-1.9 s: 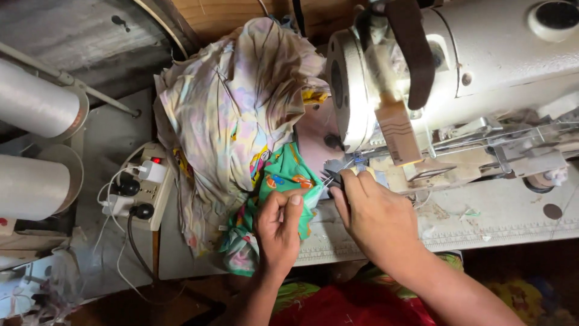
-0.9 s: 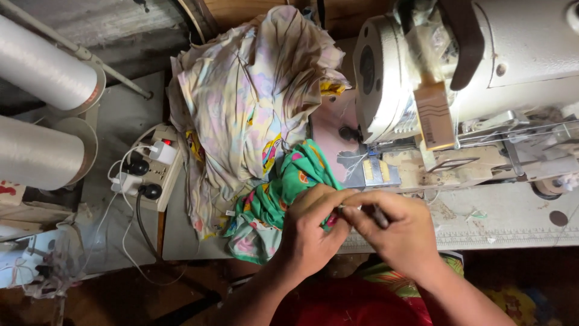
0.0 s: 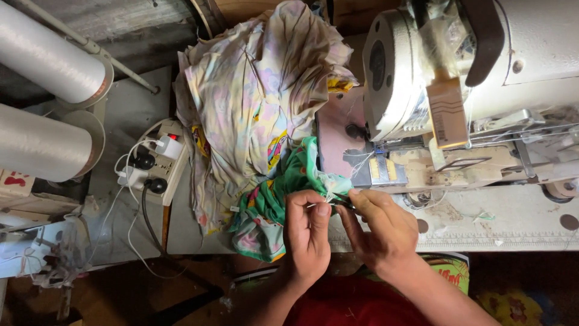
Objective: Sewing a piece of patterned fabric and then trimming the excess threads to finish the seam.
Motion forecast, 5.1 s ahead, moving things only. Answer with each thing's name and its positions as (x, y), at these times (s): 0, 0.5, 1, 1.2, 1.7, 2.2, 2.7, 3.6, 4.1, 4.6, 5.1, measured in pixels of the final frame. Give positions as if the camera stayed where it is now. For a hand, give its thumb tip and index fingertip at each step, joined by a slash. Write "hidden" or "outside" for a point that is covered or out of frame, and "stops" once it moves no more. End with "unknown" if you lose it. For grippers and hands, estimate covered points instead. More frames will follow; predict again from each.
green patterned garment: (285, 188) (285, 186) (283, 186) (282, 187) (297, 183) (292, 191) (299, 196) (490, 301) hidden hidden hidden
red-handled thread snips: (348, 203) (336, 208) (340, 206) (340, 201) (387, 203) (385, 227) (383, 214) (478, 202) stops
pale garment with yellow printed lining: (249, 109) (249, 109) (249, 109) (249, 109) (249, 109) (249, 109) (249, 109) (249, 109) (229, 108) (164, 190) (256, 270)
left hand: (319, 208)/(322, 203) (307, 208)/(311, 205) (314, 213)/(319, 212) (313, 213)/(318, 211) (310, 196)/(316, 195) (352, 207)/(355, 197) (353, 205)/(354, 200) (403, 274)/(394, 262) (140, 80)/(147, 85) outside (269, 198)/(233, 203)
right hand: (341, 206)/(353, 194) (334, 213)/(346, 200) (332, 210)/(342, 197) (340, 210)/(346, 200) (364, 204)/(365, 216) (361, 219)/(357, 222) (375, 213)/(381, 201) (495, 263)/(493, 237) unknown

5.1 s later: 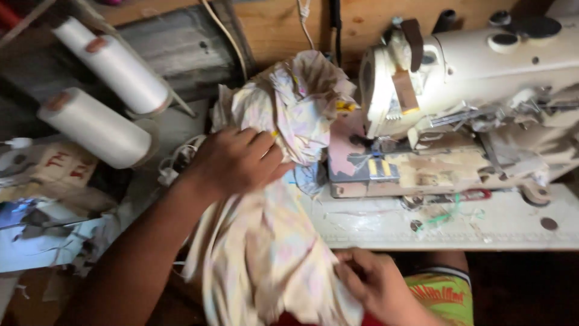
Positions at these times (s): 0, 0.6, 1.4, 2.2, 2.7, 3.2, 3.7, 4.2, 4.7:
red-handled thread snips: (463, 196) (453, 197) (380, 233) (498, 203) stops
pale garment with yellow printed lining: (271, 254) (289, 206) (287, 197) (286, 207) (282, 211) (282, 212) (281, 208) stops
left hand: (293, 161)/(267, 163) (380, 215)/(382, 214) (375, 217)/(370, 211) (361, 255)/(337, 252) (314, 251)/(317, 254) (314, 264)/(314, 258) (320, 250)/(323, 242) (320, 264)/(320, 247) (310, 253)/(313, 247)
right hand: (337, 268)/(333, 267) (457, 207)/(454, 195) (388, 227)/(387, 245) (357, 255)/(361, 260) (360, 254)/(365, 268) (355, 256)/(369, 273) (355, 269)/(349, 262) (350, 257)/(345, 245) (352, 260)/(355, 233)

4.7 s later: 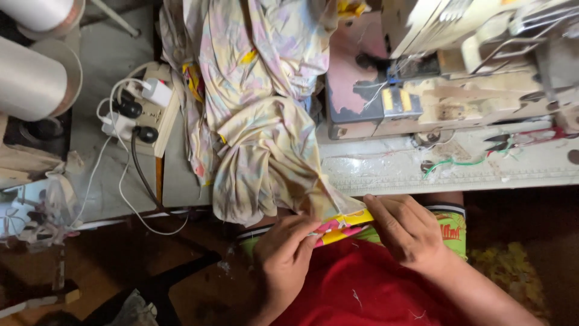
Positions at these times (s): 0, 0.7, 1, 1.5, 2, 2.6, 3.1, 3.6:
pale garment with yellow printed lining: (271, 165) (332, 142) (332, 143) (336, 139) (329, 133) (325, 121) (323, 126) (333, 128)
left hand: (313, 223)/(318, 217) (369, 73)/(365, 63) (368, 68)/(368, 37) (376, 71)/(366, 27) (368, 39)/(357, 31) (380, 39)/(375, 37) (369, 44)/(371, 46) (366, 39)/(363, 37)
right hand: (365, 228)/(369, 197) (395, 125)/(386, 154) (395, 130)/(386, 150) (396, 137)/(386, 149) (395, 114)/(380, 144) (413, 109)/(412, 96) (397, 118)/(396, 98) (422, 133)/(423, 119)

